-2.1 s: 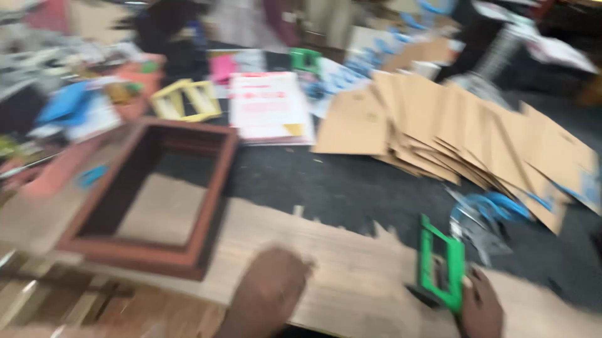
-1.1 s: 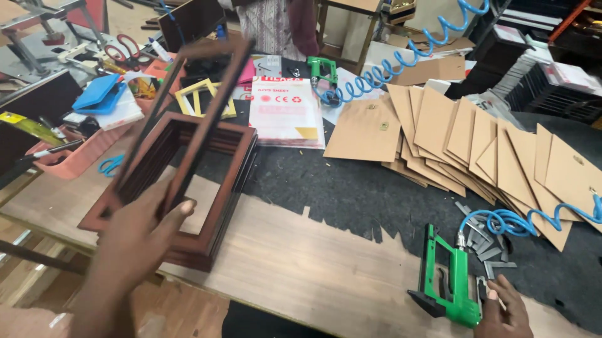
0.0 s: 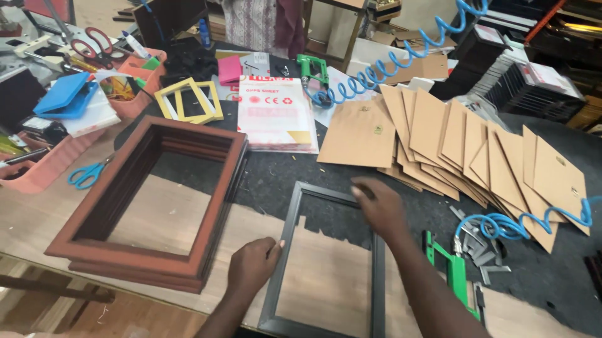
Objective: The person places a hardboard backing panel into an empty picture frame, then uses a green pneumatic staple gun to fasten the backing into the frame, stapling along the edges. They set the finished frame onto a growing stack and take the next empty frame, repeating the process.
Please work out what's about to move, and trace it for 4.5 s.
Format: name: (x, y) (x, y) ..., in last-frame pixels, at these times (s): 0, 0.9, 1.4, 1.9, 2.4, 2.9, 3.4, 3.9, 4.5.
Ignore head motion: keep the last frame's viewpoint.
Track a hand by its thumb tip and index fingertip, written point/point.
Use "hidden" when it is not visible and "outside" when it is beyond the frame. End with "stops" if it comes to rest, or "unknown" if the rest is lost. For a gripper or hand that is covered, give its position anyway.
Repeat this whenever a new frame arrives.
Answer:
brown picture frame with dark back: (326, 268) (322, 226) (319, 231) (321, 232) (320, 233) (318, 251) (326, 267) stops
white printed plastic sheet: (276, 111) (276, 111) (276, 109) (275, 109) (278, 108) (350, 91) (381, 216) (340, 251) (338, 248)
left hand: (281, 246)/(271, 254) (281, 240)/(276, 250) (280, 231)/(270, 244) (279, 232)/(271, 245) (279, 230)/(270, 243) (280, 233)/(273, 242) (283, 234)/(275, 243) (284, 238)/(278, 231) (287, 240)/(281, 231)
right hand: (354, 191)/(355, 181) (267, 153)/(247, 133) (282, 143)/(277, 131) (280, 143)/(274, 130) (284, 138)/(274, 127) (377, 138)/(390, 122) (425, 267)/(432, 243) (376, 274)/(389, 245) (369, 276)/(388, 249)

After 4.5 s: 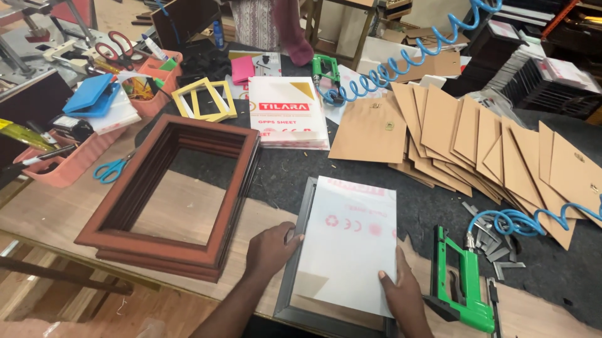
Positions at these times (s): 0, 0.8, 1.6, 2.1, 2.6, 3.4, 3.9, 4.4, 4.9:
brown picture frame with dark back: (340, 261) (339, 264) (342, 259) (341, 261) (337, 254) (340, 253) stops
white printed plastic sheet: (348, 244) (342, 244) (346, 250) (342, 259) (337, 254) (340, 255) (340, 255) hidden hidden
hardboard backing panel: (370, 130) (370, 130) (370, 130) (370, 130) (370, 130) (369, 161) (360, 245) (339, 249) (340, 249)
left hand: (299, 236)/(292, 227) (304, 238)/(292, 225) (305, 237)/(292, 226) (305, 237)/(293, 225) (305, 239)/(294, 226) (301, 229)/(294, 220) (301, 223)/(296, 218) (300, 223)/(297, 217) (295, 294)/(287, 253)
right hand: (379, 271)/(397, 246) (375, 270)/(396, 244) (380, 279)/(399, 253) (374, 288)/(395, 264) (365, 290)/(387, 259) (402, 196)/(399, 191) (395, 302)/(404, 278) (420, 287)/(430, 269) (459, 270)/(469, 271)

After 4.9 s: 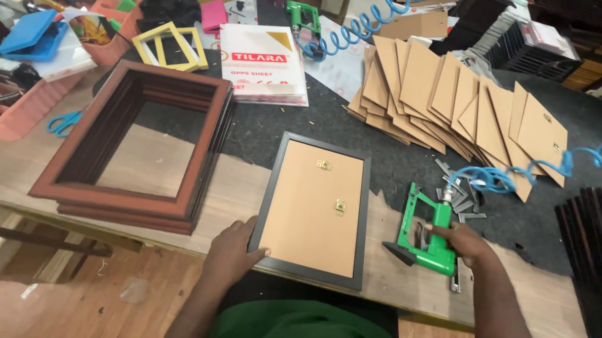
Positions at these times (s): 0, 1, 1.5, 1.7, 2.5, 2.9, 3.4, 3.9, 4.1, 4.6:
brown picture frame with dark back: (313, 208) (322, 213) (323, 211) (323, 211) (321, 209) (319, 211) (343, 199) (342, 219) stops
hardboard backing panel: (314, 208) (326, 207) (326, 206) (326, 206) (324, 221) (320, 211) (345, 201) (343, 219) (346, 223) (344, 218)
green pneumatic staple gun: (425, 235) (261, 244) (250, 247) (250, 247) (269, 207) (283, 168) (291, 146) (303, 220) (283, 217) (303, 167)
left hand: (268, 252)/(260, 213) (280, 255)/(273, 222) (275, 264)/(277, 228) (275, 268)/(276, 232) (275, 263)/(275, 229) (274, 260)/(272, 228) (322, 283)/(321, 255) (290, 242)/(288, 232) (274, 233)/(275, 223) (275, 236)/(276, 224)
right hand: (429, 228)/(439, 229) (333, 242)/(328, 227) (323, 251)/(315, 238) (321, 251)/(315, 238) (326, 212)/(323, 199) (328, 172)/(324, 161) (324, 155)/(318, 147) (351, 223)/(343, 211) (331, 218)/(326, 206) (333, 170)/(332, 157)

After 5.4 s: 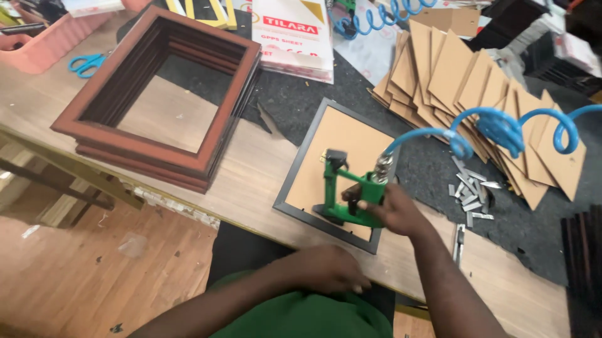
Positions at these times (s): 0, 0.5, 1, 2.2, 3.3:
brown picture frame with dark back: (339, 175) (342, 174) (338, 169) (366, 208) (372, 204)
hardboard backing panel: (339, 173) (344, 171) (338, 169) (366, 213) (372, 204)
green pneumatic staple gun: (352, 192) (320, 173) (343, 119) (351, 184) (452, 230)
left hand: (350, 283)/(361, 277) (281, 203)/(282, 193) (281, 201)/(283, 190) (290, 205)/(292, 196) (295, 203)/(297, 189)
right hand: (359, 206)/(352, 194) (335, 186)/(332, 174) (352, 128)/(350, 118) (356, 201)/(350, 190) (462, 226)/(462, 219)

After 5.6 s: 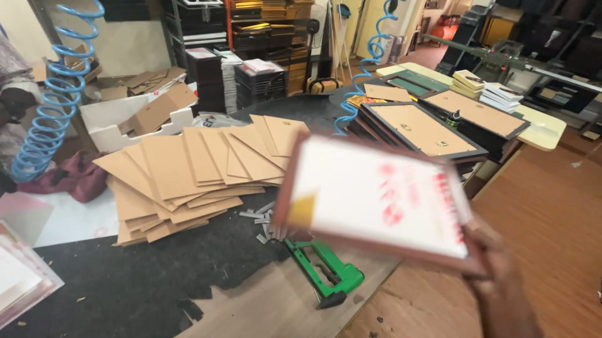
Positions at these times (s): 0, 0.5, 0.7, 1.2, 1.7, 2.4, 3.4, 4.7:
brown picture frame with dark back: (378, 200) (433, 120) (428, 121) hidden hidden hidden hidden hidden
white printed plastic sheet: (378, 198) (433, 120) (428, 121) hidden hidden hidden hidden hidden
white printed plastic sheet: (14, 272) (14, 272) (14, 272) (14, 272) (14, 272) (14, 272) outside outside
right hand: (472, 224)/(455, 212) (465, 140)/(474, 132) (454, 140)/(460, 135) (384, 239)/(381, 238) (332, 247)/(331, 247) (280, 301)/(278, 300) (284, 308)/(282, 302) outside/(217, 316)

